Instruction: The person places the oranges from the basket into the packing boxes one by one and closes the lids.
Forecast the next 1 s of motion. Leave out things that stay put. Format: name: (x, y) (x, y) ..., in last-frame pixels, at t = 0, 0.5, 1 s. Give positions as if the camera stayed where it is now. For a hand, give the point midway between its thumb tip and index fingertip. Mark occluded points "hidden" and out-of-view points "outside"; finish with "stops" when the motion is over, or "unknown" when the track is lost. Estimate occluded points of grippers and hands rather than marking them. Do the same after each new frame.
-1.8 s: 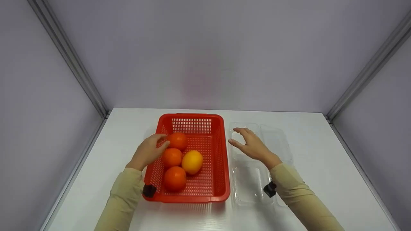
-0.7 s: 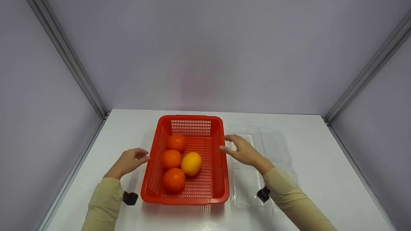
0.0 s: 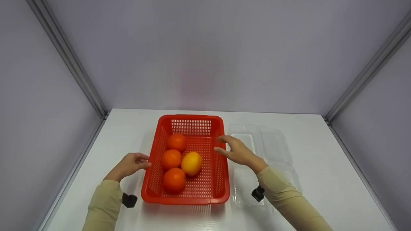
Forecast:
right hand: (216, 143) (211, 147) (203, 149)

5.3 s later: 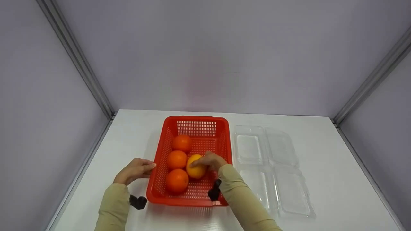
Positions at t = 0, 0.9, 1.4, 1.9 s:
yellow-orange fruit: (196, 166) (194, 161) (193, 159) (196, 157)

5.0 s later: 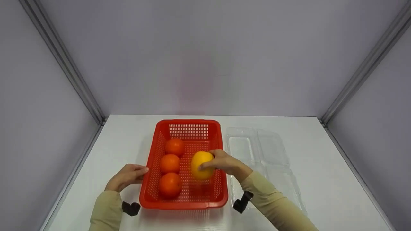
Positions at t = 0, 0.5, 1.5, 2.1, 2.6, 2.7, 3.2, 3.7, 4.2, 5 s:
yellow-orange fruit: (202, 166) (206, 164) (213, 165) (222, 165) (229, 163) (231, 163) (235, 163) (240, 163) (243, 164) (248, 168)
right hand: (200, 163) (203, 160) (210, 162) (218, 161) (226, 160) (227, 160) (233, 160) (237, 161) (241, 161) (245, 165)

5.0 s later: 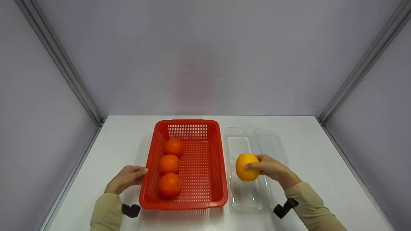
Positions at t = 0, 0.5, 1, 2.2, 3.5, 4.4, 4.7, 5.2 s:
yellow-orange fruit: (247, 167) (247, 171) (247, 176) (247, 190) (246, 195) stops
right hand: (244, 164) (244, 168) (243, 174) (243, 188) (240, 191) (241, 180) (242, 178) (243, 173)

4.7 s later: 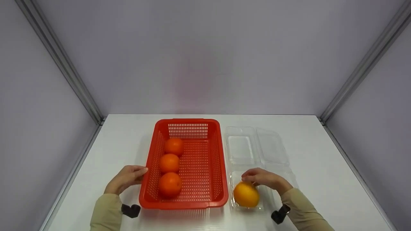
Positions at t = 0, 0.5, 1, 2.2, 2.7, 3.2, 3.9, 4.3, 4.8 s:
right hand: (242, 177) (244, 173) (242, 169) (234, 163) (230, 163) (225, 162) (219, 162) (217, 161) (212, 161)

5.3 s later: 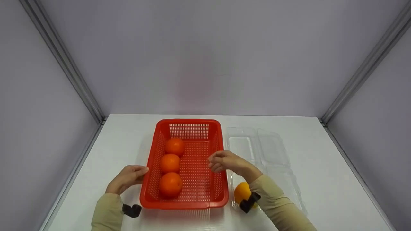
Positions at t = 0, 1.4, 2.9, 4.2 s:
right hand: (210, 160) (201, 158) (187, 160) (183, 158)

